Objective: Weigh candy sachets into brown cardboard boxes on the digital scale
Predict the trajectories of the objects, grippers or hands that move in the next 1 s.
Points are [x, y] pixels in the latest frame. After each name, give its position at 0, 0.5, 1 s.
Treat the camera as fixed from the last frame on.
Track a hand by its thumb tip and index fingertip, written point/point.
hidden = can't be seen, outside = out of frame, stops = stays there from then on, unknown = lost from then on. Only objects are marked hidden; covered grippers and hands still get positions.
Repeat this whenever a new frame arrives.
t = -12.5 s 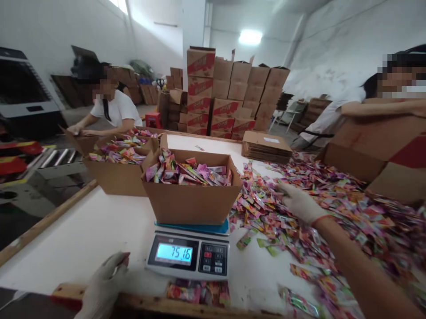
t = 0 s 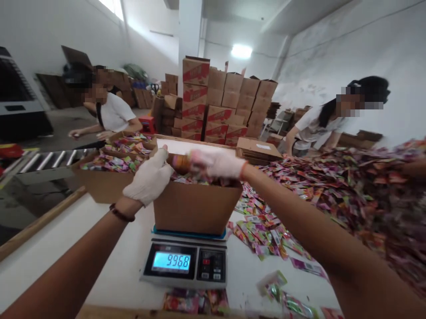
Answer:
handful of colorful candy sachets: [186, 163] [198, 182] [198, 182]
right hand: [203, 163]/[203, 156] [246, 177]/[247, 162] [254, 241]/[248, 232]

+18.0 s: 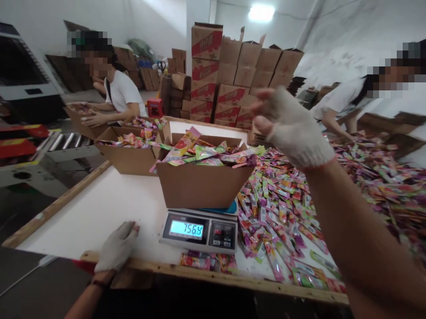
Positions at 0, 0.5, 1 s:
right hand: [245, 123]/[248, 101] [270, 213]/[271, 216] [246, 105]/[255, 110]

